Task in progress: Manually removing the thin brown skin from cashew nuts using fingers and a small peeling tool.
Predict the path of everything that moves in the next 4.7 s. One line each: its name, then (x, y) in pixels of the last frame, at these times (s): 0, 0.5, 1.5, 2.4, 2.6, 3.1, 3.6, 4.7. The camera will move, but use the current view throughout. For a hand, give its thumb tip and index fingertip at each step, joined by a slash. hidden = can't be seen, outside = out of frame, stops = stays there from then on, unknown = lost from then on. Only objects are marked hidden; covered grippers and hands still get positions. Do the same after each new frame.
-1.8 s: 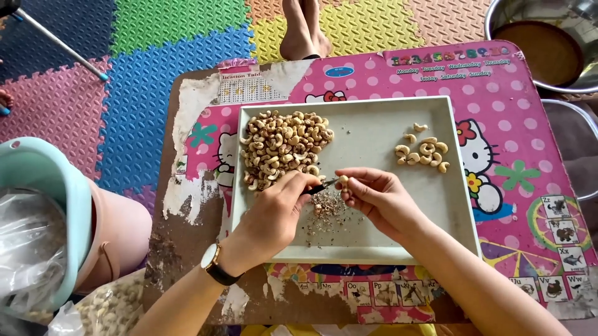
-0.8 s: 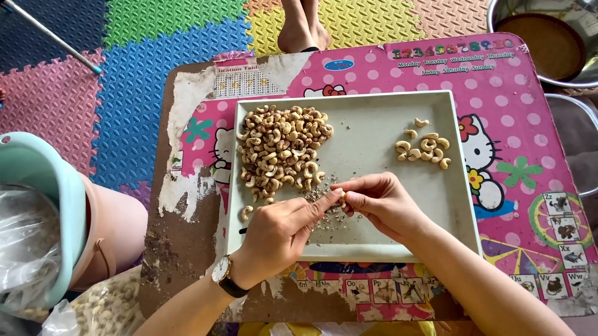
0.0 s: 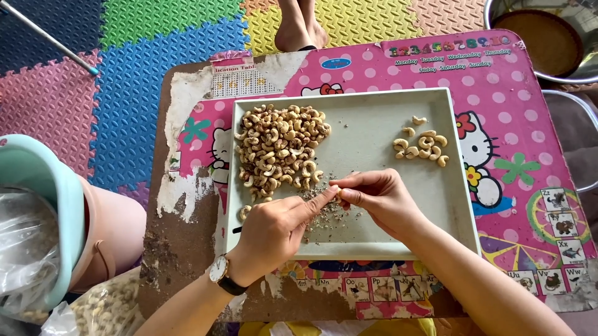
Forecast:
left hand: (304, 214)/(333, 187) (304, 214)/(332, 184) (312, 207)/(336, 190) (310, 198)/(327, 180) (306, 195)/(324, 178) (316, 209)/(327, 181) (316, 207)/(325, 178) (307, 198)/(323, 176)
right hand: (343, 197)/(336, 185) (344, 192)/(336, 182) (342, 185)/(336, 178) (346, 184)/(340, 172) (349, 183)/(342, 172) (340, 201)/(345, 190) (341, 203)/(344, 192) (337, 197)/(340, 188)

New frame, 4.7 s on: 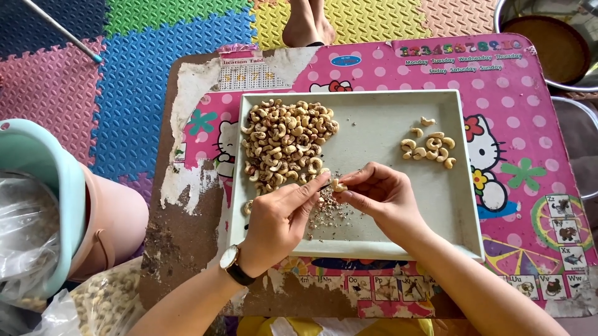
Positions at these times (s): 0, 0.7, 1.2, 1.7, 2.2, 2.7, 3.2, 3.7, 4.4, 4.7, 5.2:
small black peeling knife: (304, 199) (298, 211) (293, 195) (277, 183) (282, 188) (292, 201) (295, 205) (294, 204) (301, 204) stops
whole cashew nut: (338, 186) (342, 186) (380, 161) (419, 136) stops
small cashew piece: (320, 200) (320, 200) (320, 200) hidden hidden hidden (348, 193) (350, 192) (345, 185) (346, 187) (341, 187)
left hand: (314, 195)/(331, 173) (323, 201)/(340, 186) (310, 196)/(319, 170) (294, 174)/(301, 172) (301, 179)/(308, 177) (313, 196)/(325, 182) (319, 213)/(342, 187) (317, 213)/(343, 190) (315, 206)/(339, 180) stops
right hand: (343, 195)/(347, 185) (345, 192)/(344, 181) (415, 143)/(408, 132) (330, 188)/(324, 189) (314, 212)/(314, 214) (338, 209)/(330, 199) (355, 196)/(344, 190) (359, 197)/(347, 189) (356, 193)/(350, 184) (354, 193)/(345, 183) (344, 198)/(338, 181)

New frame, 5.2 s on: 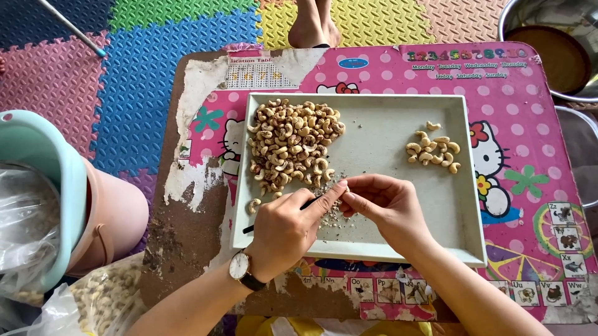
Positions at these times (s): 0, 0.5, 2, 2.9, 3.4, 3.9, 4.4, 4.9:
small black peeling knife: (305, 204) (304, 206) (299, 206) (300, 204) (301, 208) (304, 210) (396, 135) (405, 134)
small cashew piece: (346, 189) (347, 192) (343, 188) (344, 189) (345, 189) (342, 189) (416, 140) (422, 138)
left hand: (318, 206)/(342, 182) (316, 207)/(342, 184) (323, 202)/(340, 180) (320, 204)/(341, 183) (324, 200)/(341, 183) (329, 199)/(344, 186) (410, 146)/(414, 142) (409, 135)/(413, 145)
right hand: (347, 201)/(342, 184) (351, 199)/(341, 191) (349, 195)/(341, 183) (352, 193)/(342, 187) (351, 195)/(341, 186) (355, 190)/(342, 185) (426, 145)/(422, 137) (432, 141)/(429, 135)

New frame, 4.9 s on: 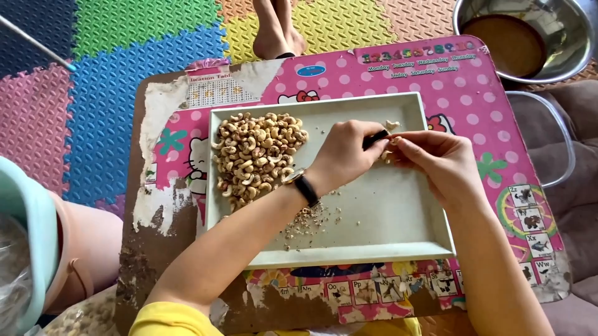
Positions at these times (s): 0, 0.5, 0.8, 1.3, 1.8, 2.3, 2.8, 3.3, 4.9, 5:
small black peeling knife: (376, 138) (322, 171) (309, 183) (296, 197) (292, 201) (292, 204) (293, 207) (298, 207) (305, 218) (303, 217)
small cashew piece: (392, 141) (339, 180) (327, 193) (321, 204) (316, 203) (316, 200) (313, 199) (314, 199) hidden hidden
left hand: (380, 138)/(384, 148) (335, 184)/(339, 183) (321, 198)/(322, 203) (309, 211)/(317, 214) (308, 204)/(309, 210) (315, 203)/(314, 206) (317, 208)/(317, 205) (314, 210)/(315, 209) (313, 233)/(316, 223) (314, 231)/(315, 223)
right hand: (404, 142)/(401, 136) (350, 193)/(346, 176) (336, 202)/(329, 187) (332, 209)/(326, 196) (325, 210)/(321, 196) (324, 211)/(321, 191) (322, 213)/(319, 196) (326, 217)/(322, 199) unknown

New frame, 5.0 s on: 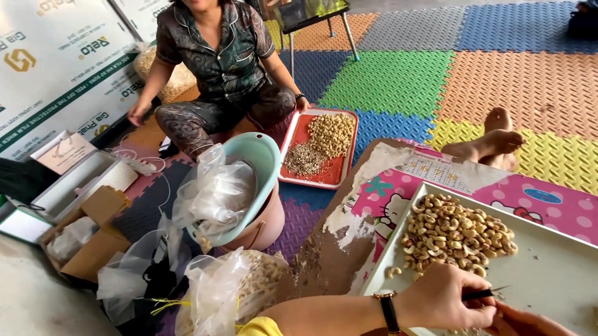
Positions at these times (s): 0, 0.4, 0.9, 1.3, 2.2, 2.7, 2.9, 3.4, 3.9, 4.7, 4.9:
small black peeling knife: (478, 294) (478, 291) (486, 301) (483, 303) (472, 273) (462, 272) (462, 272) (460, 270) (466, 275) stops
small cashew piece: hidden (515, 307) (507, 306) (502, 307) (505, 282) (501, 281) (500, 281) (499, 282) (503, 281) (504, 285) (504, 286)
left hand: (489, 314)/(489, 307) (488, 304)/(497, 289) (498, 312)/(501, 298) (491, 315)/(496, 302) (501, 284)/(524, 277) (483, 283)/(516, 277) (483, 281)/(518, 277) (479, 275)/(514, 270) (491, 281)/(524, 277) stops
right hand: (544, 324)/(540, 310) (523, 316)/(515, 307) (518, 316)/(511, 307) (508, 320)/(504, 313) (520, 291)/(505, 275) (518, 290)/(505, 277) (515, 288)/(504, 276) (513, 289)/(504, 278) (519, 289)/(510, 276) stops

